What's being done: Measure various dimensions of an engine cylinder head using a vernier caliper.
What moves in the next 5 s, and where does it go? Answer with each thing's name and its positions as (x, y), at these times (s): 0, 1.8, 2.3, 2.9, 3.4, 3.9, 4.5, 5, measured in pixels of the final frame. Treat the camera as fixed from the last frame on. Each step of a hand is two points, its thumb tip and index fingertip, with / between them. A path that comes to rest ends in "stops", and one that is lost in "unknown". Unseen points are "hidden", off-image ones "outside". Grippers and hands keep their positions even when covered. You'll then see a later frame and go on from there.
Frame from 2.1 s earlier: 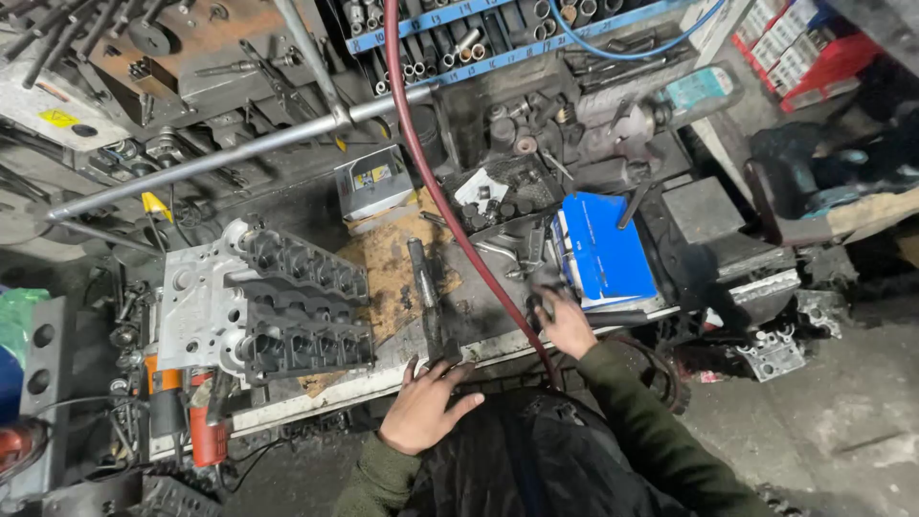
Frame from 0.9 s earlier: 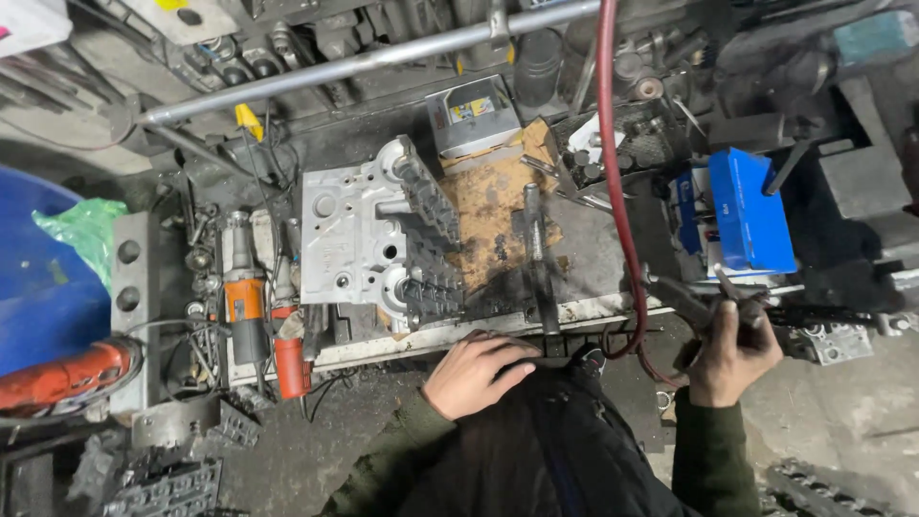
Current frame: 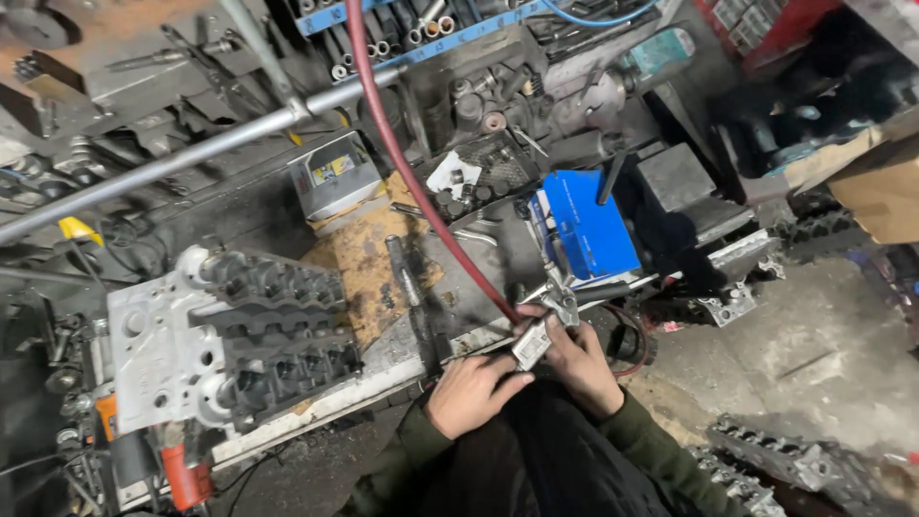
dark metal pistol-shaped tool: (543, 325) outside outside outside hidden hidden hidden hidden
long steel pliers: (457, 230) (457, 230) (457, 230) (457, 230) (457, 230) (457, 230) (447, 229) (448, 268)
right hand: (552, 318)/(521, 313) outside outside (557, 296)/(555, 273) (489, 366)/(490, 343) (461, 255)/(466, 226) (458, 257)/(477, 241) (421, 312)/(407, 291)

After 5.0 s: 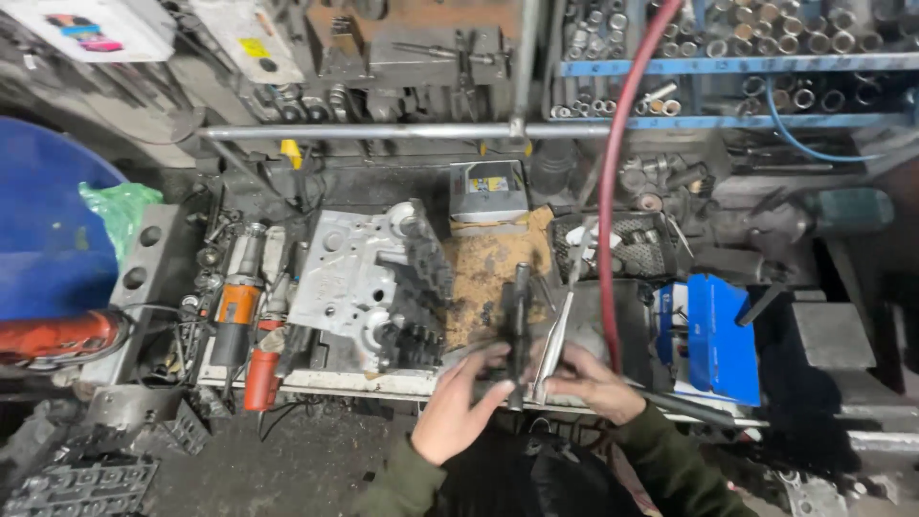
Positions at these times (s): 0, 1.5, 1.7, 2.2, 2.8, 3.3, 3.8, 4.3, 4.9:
aluminium engine cylinder head: (370, 287) (370, 287) (370, 287) (379, 272) (369, 275) (373, 274) (367, 273) (383, 262) (403, 309)
long steel pliers: (556, 333) (466, 87) (457, 103) hidden hidden hidden hidden hidden hidden
long dark metal bar tool: (518, 330) (518, 330) (518, 330) (519, 317) (563, 314) (509, 325) stops
left hand: (509, 382)/(499, 347) (411, 91)/(413, 70) (405, 99)/(405, 76) (367, 225)/(361, 195) (344, 235)/(330, 223) (346, 233)/(329, 221) (315, 225)/(310, 212) (305, 221)/(303, 208) (292, 353)/(282, 306)
right hand: (544, 373)/(534, 346) (430, 79)/(436, 69) (428, 89)/(434, 77) (496, 352)/(536, 322) (567, 352)/(578, 317) (422, 345)/(441, 287) (367, 342)/(386, 297) (406, 311)/(418, 277) (466, 290)/(461, 280)

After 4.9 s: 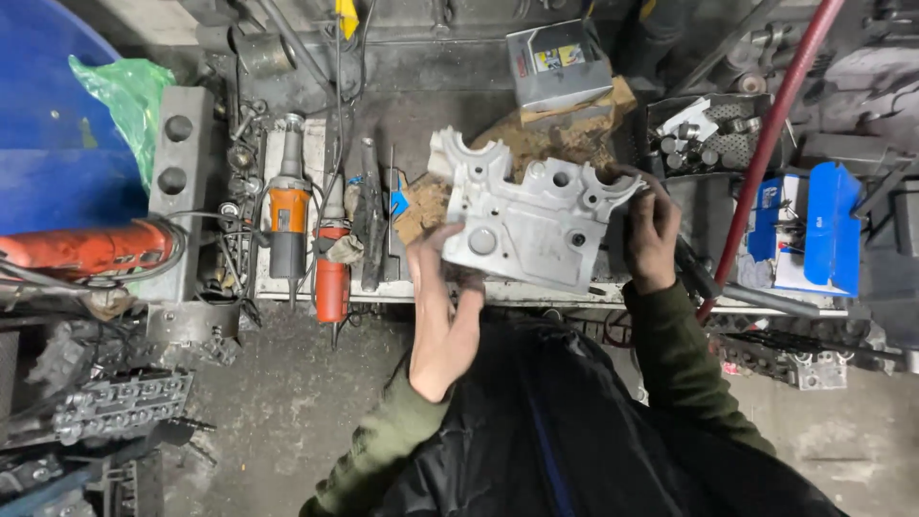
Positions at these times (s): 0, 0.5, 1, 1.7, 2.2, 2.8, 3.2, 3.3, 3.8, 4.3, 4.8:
aluminium engine cylinder head: (531, 215) (533, 212) (540, 155) (546, 125) (546, 124) (542, 129) (542, 121) (541, 128) (551, 144) (500, 136) (511, 129)
left hand: (474, 283)/(458, 222) (477, 277)/(460, 231) (502, 141)/(485, 109) (532, 74)/(505, 25) (538, 106)/(511, 10) (517, 133)/(503, 10) (513, 133)/(503, 12) (530, 132)/(498, 18) (558, 179)/(459, 141) (448, 158)/(409, 99) (440, 130)/(418, 77)
right hand: (643, 192)/(621, 178) (653, 154)/(636, 143) (674, 86)/(647, 92) (611, 109)/(653, 97) (572, 117)/(662, 63) (572, 141)/(654, 62) (577, 139)/(654, 63) (580, 140)/(656, 72) (612, 211)/(620, 200) (497, 303)/(519, 251) (581, 186)/(593, 173)

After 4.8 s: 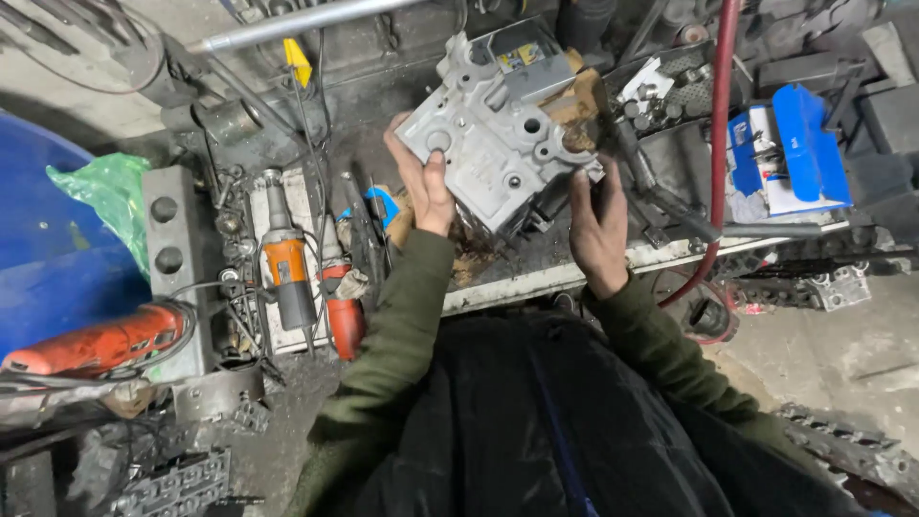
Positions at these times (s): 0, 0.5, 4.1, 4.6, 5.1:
aluminium engine cylinder head: (495, 144) (466, 167) hidden hidden (495, 167)
left hand: (433, 157)/(402, 117) (399, 150)/(371, 121) unknown
right hand: (574, 177)/(581, 163) (519, 251)/(545, 192) unknown

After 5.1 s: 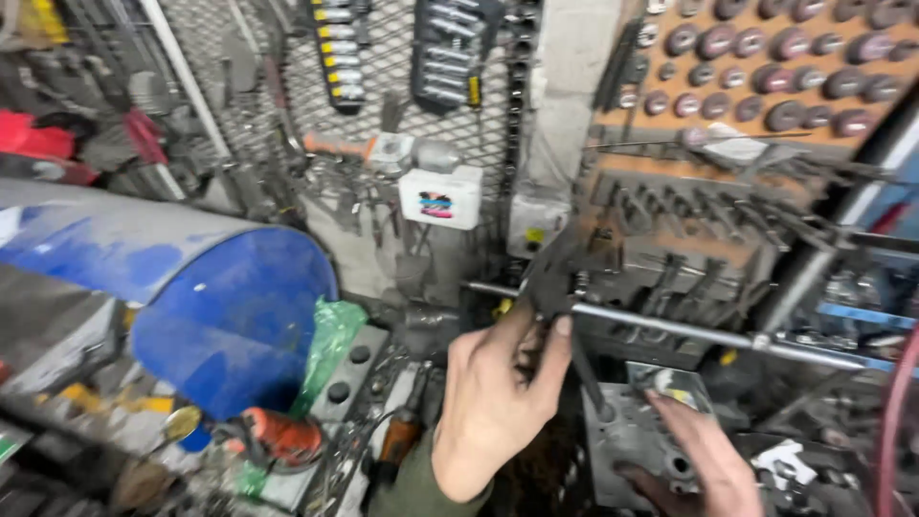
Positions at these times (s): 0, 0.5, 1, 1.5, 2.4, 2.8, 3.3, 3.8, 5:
steel vernier caliper: (557, 302) (676, 382) (722, 404) (824, 478) outside outside (903, 476) (871, 456) (871, 470)
left hand: (564, 330)/(549, 328) (710, 395)/(698, 346) (762, 461)/(748, 447) (814, 471)/(796, 468) outside/(849, 405) outside/(843, 394) (859, 463)/(820, 401) (832, 449)/(784, 366) (828, 477)/(840, 438)
right hand: (644, 469)/(660, 400) (697, 466)/(695, 436) (720, 504)/(689, 494) outside/(758, 516) outside outside outside outside outside

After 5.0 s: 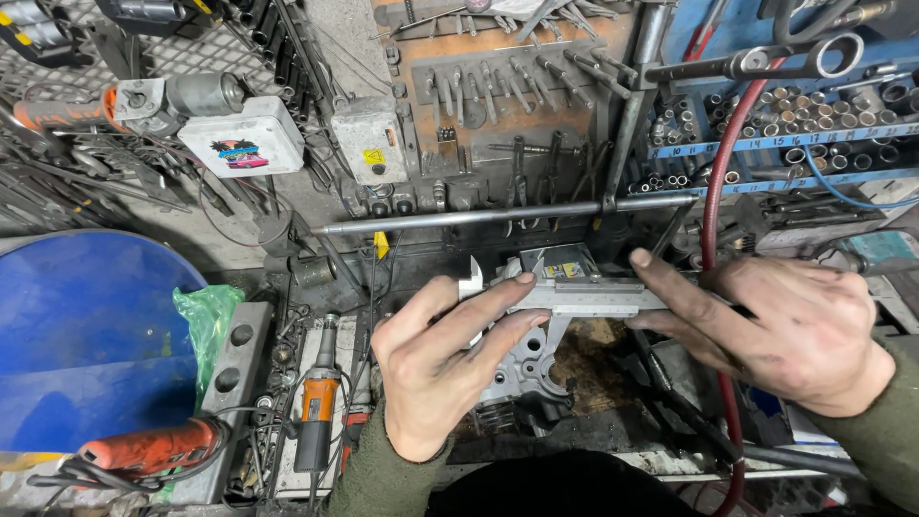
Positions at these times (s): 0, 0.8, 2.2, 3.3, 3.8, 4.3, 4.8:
steel vernier caliper: (574, 297) (580, 305) (579, 309) (581, 313) (586, 311) (591, 307) (585, 302)
right hand: (655, 323)/(637, 270) (658, 328)/(646, 270) (667, 332)/(650, 277) (659, 342)/(655, 277) (665, 341)/(658, 274) (671, 334)/(665, 268) (670, 332)/(659, 263)

